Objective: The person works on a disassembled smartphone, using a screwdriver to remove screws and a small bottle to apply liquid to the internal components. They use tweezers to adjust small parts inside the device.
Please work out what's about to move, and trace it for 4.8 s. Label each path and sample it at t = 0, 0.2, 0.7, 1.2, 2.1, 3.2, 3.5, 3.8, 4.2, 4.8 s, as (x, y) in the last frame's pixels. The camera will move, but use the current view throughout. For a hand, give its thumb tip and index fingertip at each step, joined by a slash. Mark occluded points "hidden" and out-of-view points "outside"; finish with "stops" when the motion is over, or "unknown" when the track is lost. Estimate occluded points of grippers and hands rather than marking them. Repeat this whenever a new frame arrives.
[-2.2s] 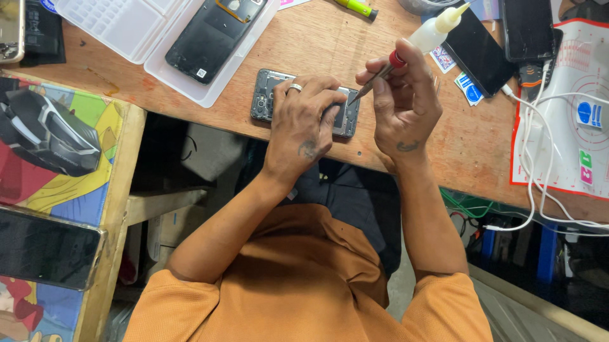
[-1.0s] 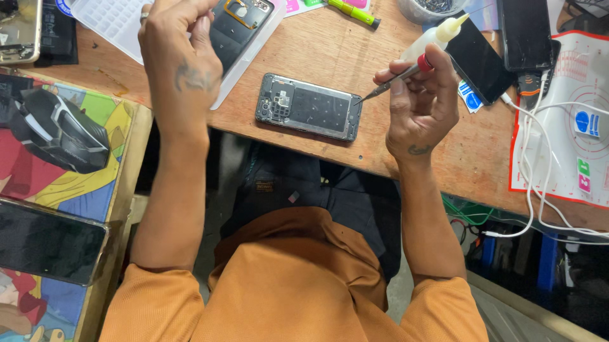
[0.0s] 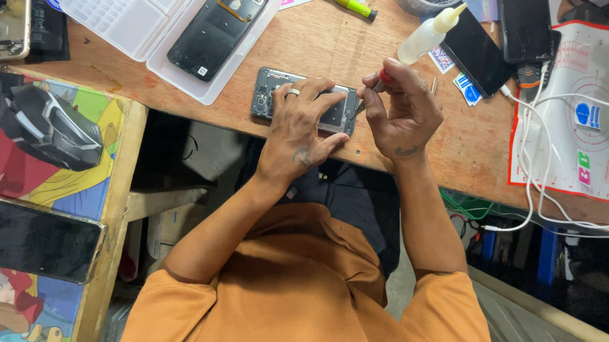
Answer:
precision screwdriver with red cap: (374, 92) (373, 92) (375, 93) (377, 98) (382, 103) (383, 97) (391, 97) (395, 97) (406, 95) (398, 96)
left hand: (350, 142)/(344, 95) (349, 141)/(344, 94) (349, 141)/(345, 93) (348, 138)/(345, 94) (351, 139)/(346, 97) (350, 139)/(348, 100) (352, 136)/(351, 105) (354, 124)/(351, 117) (263, 37)/(266, 31) (319, 94)/(322, 77)
right hand: (368, 91)/(386, 62) (367, 91)/(384, 64) (372, 96)/(382, 70) (376, 107)/(384, 86) (377, 104)/(396, 80) (375, 104)/(404, 72) (383, 101)/(417, 72) (388, 102)/(427, 75) (399, 99)/(442, 75) (390, 99)/(432, 69)

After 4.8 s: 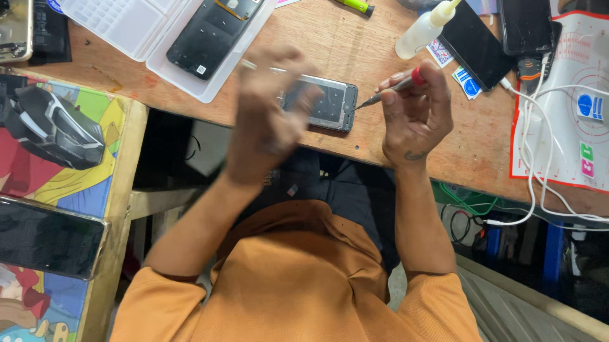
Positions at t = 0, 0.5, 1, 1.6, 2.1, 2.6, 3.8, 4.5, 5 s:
precision screwdriver with red cap: (392, 90) (375, 98) (372, 101) (373, 99) (366, 103) (371, 101) (377, 97) (380, 99) (382, 100)
left hand: (313, 90)/(316, 73) (345, 136)/(348, 101) (342, 136)/(344, 104) (350, 135)/(344, 108) (351, 135)/(344, 113) (351, 136)/(346, 118) stops
right hand: (385, 94)/(425, 62) (366, 103)/(390, 74) (350, 108)/(384, 80) (354, 106)/(384, 79) (351, 111)/(368, 82) (376, 108)/(381, 83) (372, 100)/(398, 70) (376, 105)/(403, 75) (379, 105)/(406, 78)

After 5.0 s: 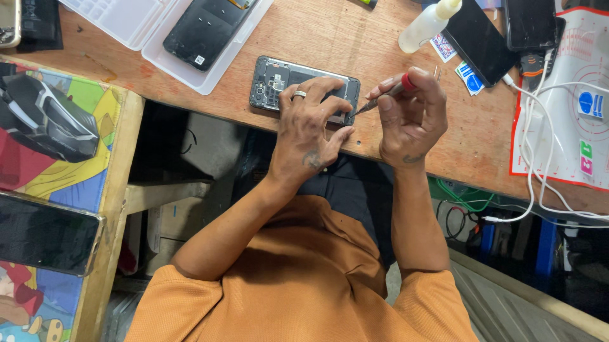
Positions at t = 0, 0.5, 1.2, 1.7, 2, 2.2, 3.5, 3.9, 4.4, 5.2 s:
precision screwdriver with red cap: (385, 95) (410, 91) (413, 88) (415, 86) (412, 87) (413, 88) (377, 99) (377, 100) (367, 105) (367, 105)
left hand: (352, 134)/(348, 114) (343, 112)/(341, 110) (238, 14)/(237, 12) (353, 130)/(353, 123) (348, 129)/(347, 128) (355, 121)/(349, 123) (332, 98)/(329, 97) (337, 101)/(328, 101) (335, 100)/(327, 99) (341, 118)/(320, 130)
right hand: (382, 101)/(410, 73) (409, 91)/(450, 70) (413, 87)/(455, 65) (413, 84)/(459, 62) (413, 86)/(456, 64) (414, 85)/(455, 64) (372, 104)/(404, 76) (366, 105)/(395, 80) (351, 113)/(369, 92) (358, 108)/(376, 82)

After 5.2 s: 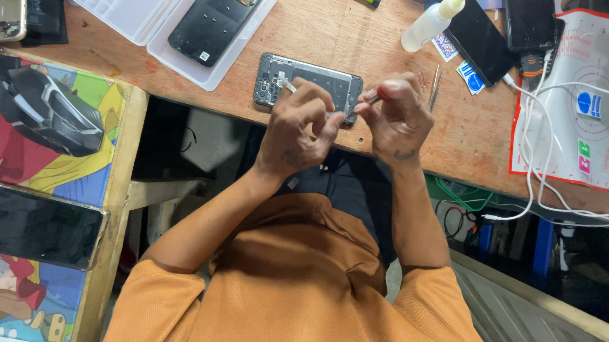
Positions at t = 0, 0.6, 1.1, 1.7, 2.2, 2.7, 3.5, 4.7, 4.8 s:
precision screwdriver with red cap: (367, 103) (367, 95) (374, 92) (376, 91) (394, 88) (395, 88) (377, 94) (378, 98) (377, 99)
left hand: (342, 115)/(321, 127) (342, 129)/(337, 111) (340, 128)/(339, 110) (341, 128)/(337, 111) (347, 125)/(344, 120) (348, 118)/(343, 117) (330, 110)/(341, 109) (335, 127)/(341, 112) (335, 127)/(341, 112)
right hand: (359, 106)/(377, 79) (366, 107)/(386, 75) (366, 95)/(391, 60) (359, 100)/(397, 64) (384, 93)/(429, 65) (385, 94)/(432, 65) (368, 101)/(405, 69) (366, 106)/(401, 76) (366, 106)/(399, 76)

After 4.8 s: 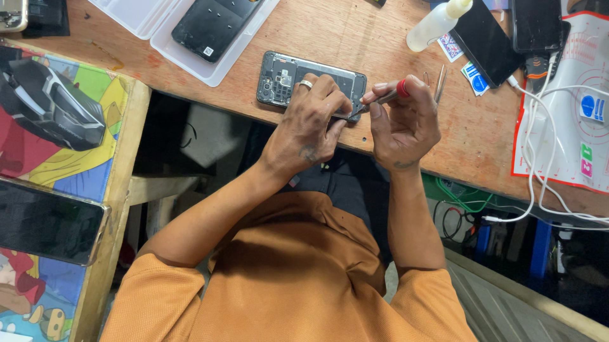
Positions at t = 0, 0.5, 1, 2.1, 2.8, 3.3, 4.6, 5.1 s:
precision screwdriver with red cap: (383, 99) (382, 100) (380, 103) (406, 94) (408, 91) (419, 91) (386, 43) (406, 89)
opened smartphone with exposed internals: (311, 85) (312, 87) (311, 88) (311, 87) (311, 87) (319, 81) (329, 82) (336, 75)
left hand: (340, 126)/(347, 111) (340, 126)/(347, 111) (351, 125)/(349, 117) (327, 99)/(334, 108) (287, 67)/(281, 37) (354, 112)/(320, 59) (336, 123)/(343, 97) (348, 110)/(349, 84)
right hand: (372, 106)/(407, 77) (368, 108)/(405, 78) (371, 109)/(401, 79) (405, 96)/(447, 75) (405, 93)/(449, 74) (419, 93)/(469, 74) (372, 36)/(367, 45) (384, 88)/(428, 56)

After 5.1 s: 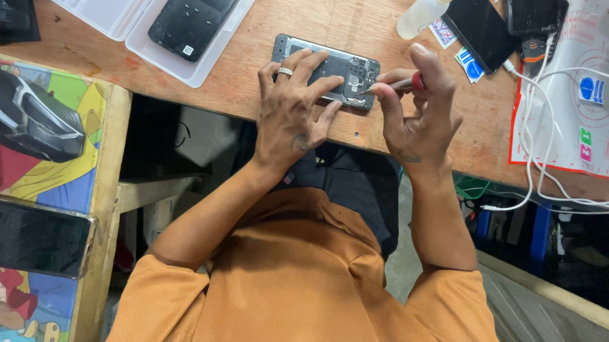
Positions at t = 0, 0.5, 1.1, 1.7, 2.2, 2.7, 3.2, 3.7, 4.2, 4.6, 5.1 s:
precision screwdriver with red cap: (397, 85) (383, 86) (371, 78) (379, 82) (378, 74) (379, 81) (373, 76) (370, 81) (377, 79) stops
right hand: (374, 84)/(418, 51) (360, 85)/(394, 50) (343, 83)/(369, 43) (353, 85)/(390, 48) (359, 82)/(392, 37) (354, 84)/(390, 46) (357, 91)/(377, 49) (356, 91)/(379, 49) (372, 80)/(393, 48) (380, 84)/(400, 52) (363, 88)/(394, 47)

